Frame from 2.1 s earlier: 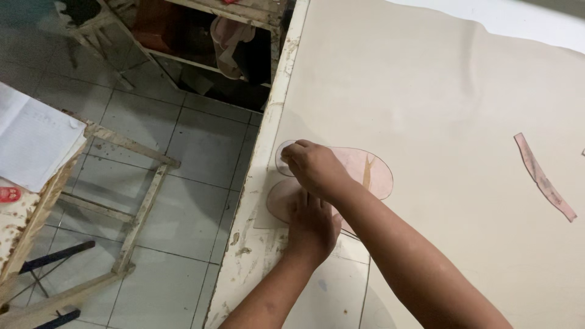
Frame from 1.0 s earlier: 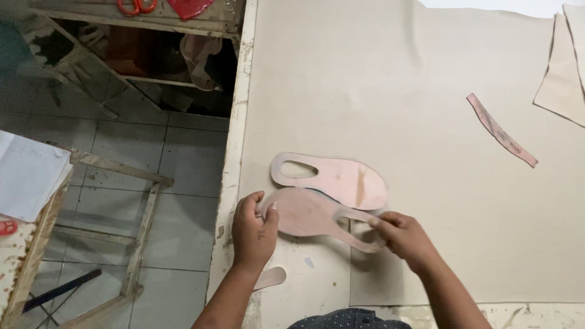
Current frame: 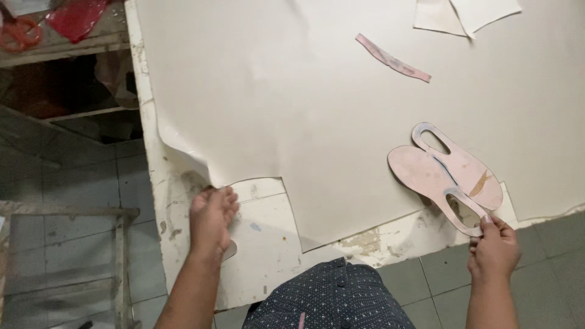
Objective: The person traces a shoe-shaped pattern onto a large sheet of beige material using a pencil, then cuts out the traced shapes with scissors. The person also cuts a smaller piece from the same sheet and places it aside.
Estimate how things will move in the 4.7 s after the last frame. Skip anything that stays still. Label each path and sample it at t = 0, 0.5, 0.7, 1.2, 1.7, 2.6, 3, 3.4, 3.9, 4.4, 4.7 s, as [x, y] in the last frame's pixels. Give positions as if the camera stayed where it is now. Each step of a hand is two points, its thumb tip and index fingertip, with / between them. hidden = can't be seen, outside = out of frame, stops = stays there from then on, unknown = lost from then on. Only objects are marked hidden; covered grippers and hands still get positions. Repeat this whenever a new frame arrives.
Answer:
pink double shoe-sole template: [446, 176] [534, 168] [571, 179] [562, 166] [457, 146] [381, 129] [363, 124] [365, 134] stops
thin yellow pencil: hidden outside outside outside [545, 155] [451, 140] [390, 145] [289, 146] [175, 114] [204, 120] [221, 123]
orange-handled scissors: [18, 31] [18, 31] [18, 31] [18, 31] [18, 31] [18, 31] [18, 31] [18, 31] [18, 31] [18, 31] [29, 22]
large beige sheet: [356, 96] [408, 88] [428, 89] [425, 95] [402, 83] [392, 54] [375, 84] stops
left hand: [223, 186]/[225, 186] [366, 214]/[350, 211] [376, 215]/[366, 211] [419, 222]/[407, 218] [434, 184]/[423, 183] [399, 226]/[379, 212] [296, 281]/[301, 277] [172, 241]/[182, 237] [79, 110]/[75, 105] [52, 48]/[27, 16] [32, 28]/[35, 30]
right hand: [487, 218]/[488, 218] outside outside outside [555, 161]/[544, 154] [464, 151]/[456, 142] [394, 157]/[387, 150] [286, 160]/[282, 151] [148, 126]/[158, 110] [167, 124]/[179, 112] [173, 125]/[180, 110]

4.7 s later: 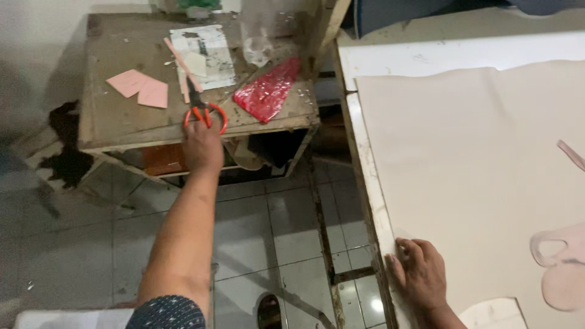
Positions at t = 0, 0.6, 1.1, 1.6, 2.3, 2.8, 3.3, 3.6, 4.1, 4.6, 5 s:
pink double shoe-sole template: [562, 267] [562, 267] [562, 267] [562, 267] [574, 266] [533, 259] outside outside outside stops
thin yellow pencil: [430, 247] [462, 254] outside outside outside stops
orange-handled scissors: [201, 110] [356, 273] outside outside outside outside outside outside outside outside outside
left hand: [217, 122]/[212, 121] [352, 317]/[350, 313] outside outside outside outside/[558, 302] outside outside outside outside outside
right hand: [389, 256]/[400, 238] [468, 272]/[477, 261] outside outside outside outside outside outside outside outside outside

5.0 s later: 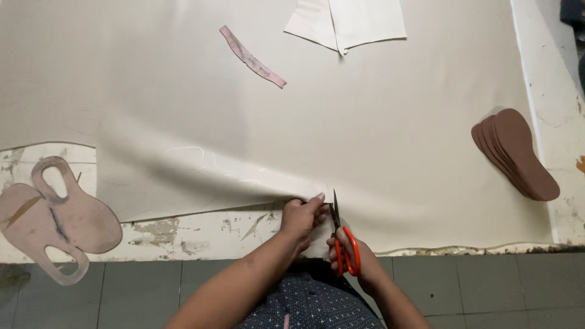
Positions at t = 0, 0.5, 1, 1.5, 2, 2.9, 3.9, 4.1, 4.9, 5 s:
orange-handled scissors: [341, 234] [338, 230] [340, 229] [337, 211] [333, 184] [334, 167] [351, 141] [354, 133] [339, 122] [341, 124]
left hand: [320, 194]/[319, 201] [324, 200]/[323, 206] [325, 200]/[326, 206] [323, 201]/[324, 207] [322, 198]/[324, 202] [321, 203]/[322, 208] [327, 140]/[316, 136] [321, 140]/[319, 141] stops
right hand: [341, 228]/[328, 244] [336, 229]/[328, 241] [339, 225]/[329, 241] [336, 206]/[327, 224] [333, 177]/[327, 198] [332, 161]/[323, 176] [349, 143]/[354, 155] [350, 136]/[357, 147] [338, 123]/[343, 132] [337, 124]/[348, 134]

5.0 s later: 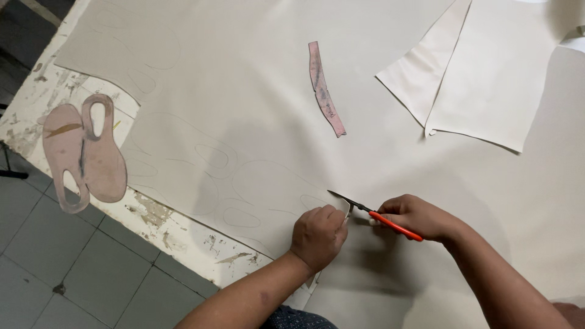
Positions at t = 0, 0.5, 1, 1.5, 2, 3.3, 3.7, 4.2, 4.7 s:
orange-handled scissors: [376, 216] [355, 204] [343, 196] [325, 185] [306, 172] [292, 165] [278, 160] [266, 156] [245, 152]
large beige sheet: [331, 137] [327, 134] [322, 131] [316, 134] [307, 125] [281, 93] [270, 92] [260, 88] [248, 85]
left hand: [344, 223]/[337, 227] [336, 230]/[330, 234] [327, 240]/[326, 236] [317, 247]/[311, 248] [318, 255]/[314, 257] [270, 205]/[278, 200] [263, 209]/[270, 206] [259, 220]/[266, 219] [256, 226]/[264, 226]
right hand: [370, 217]/[379, 228] [351, 206]/[358, 218] [338, 200]/[347, 210] [321, 188]/[329, 193] [300, 178]/[314, 183] [288, 165]/[301, 177] [274, 160]/[282, 168] [260, 160]/[272, 168] [236, 153]/[252, 166]

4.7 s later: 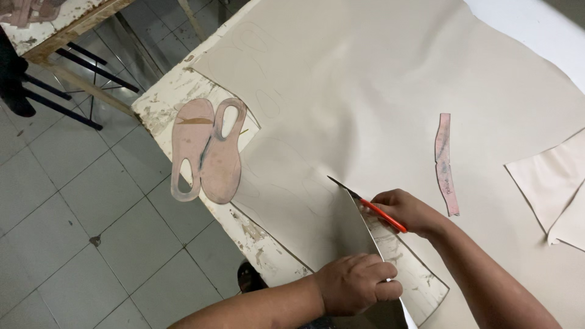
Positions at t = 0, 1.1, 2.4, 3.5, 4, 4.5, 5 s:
orange-handled scissors: [367, 204] [348, 194] [321, 166] [302, 149] [292, 145] [296, 148] [452, 318]
large beige sheet: [411, 155] [409, 148] [397, 130] [385, 118] [385, 114] [425, 178] [425, 178]
rectangular beige strip: hidden hidden hidden hidden hidden [298, 216] [322, 240]
left hand: [383, 290]/[392, 293] [388, 307]/[385, 305] [383, 310]/[373, 301] [370, 309]/[386, 296] [366, 300]/[381, 297] [375, 324]/[395, 314] [244, 231]/[247, 228]
right hand: [363, 204]/[366, 216] [341, 196]/[351, 211] [314, 166]/[326, 183] [296, 154]/[311, 162] [285, 150]/[305, 157] [287, 158]/[310, 161] [428, 309]/[460, 324]

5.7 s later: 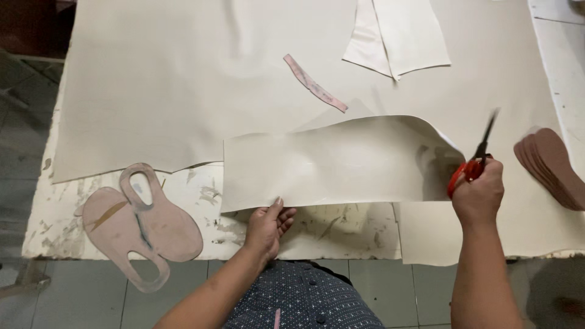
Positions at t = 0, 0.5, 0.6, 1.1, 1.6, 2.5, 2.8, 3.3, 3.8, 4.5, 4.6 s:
orange-handled scissors: [475, 163] [370, 254] [364, 254] [348, 231] [348, 233] [348, 219] [349, 220] [346, 216] [346, 215] [344, 202] [343, 198]
left hand: [278, 200]/[282, 207] [314, 191]/[318, 198] [324, 194]/[327, 200] [332, 201]/[334, 208] [332, 202]/[334, 208] [335, 202]/[337, 212] [333, 202]/[336, 212] [333, 201]/[335, 214] [332, 201]/[334, 211] stops
right hand: [462, 169]/[477, 163] [364, 252]/[357, 255] [365, 249]/[350, 260] [346, 226]/[335, 243] [343, 229]/[335, 244] [346, 216]/[335, 228] [348, 217]/[336, 230] [346, 211]/[335, 226] [344, 211]/[334, 227] [341, 196]/[336, 217] [341, 192]/[336, 212]

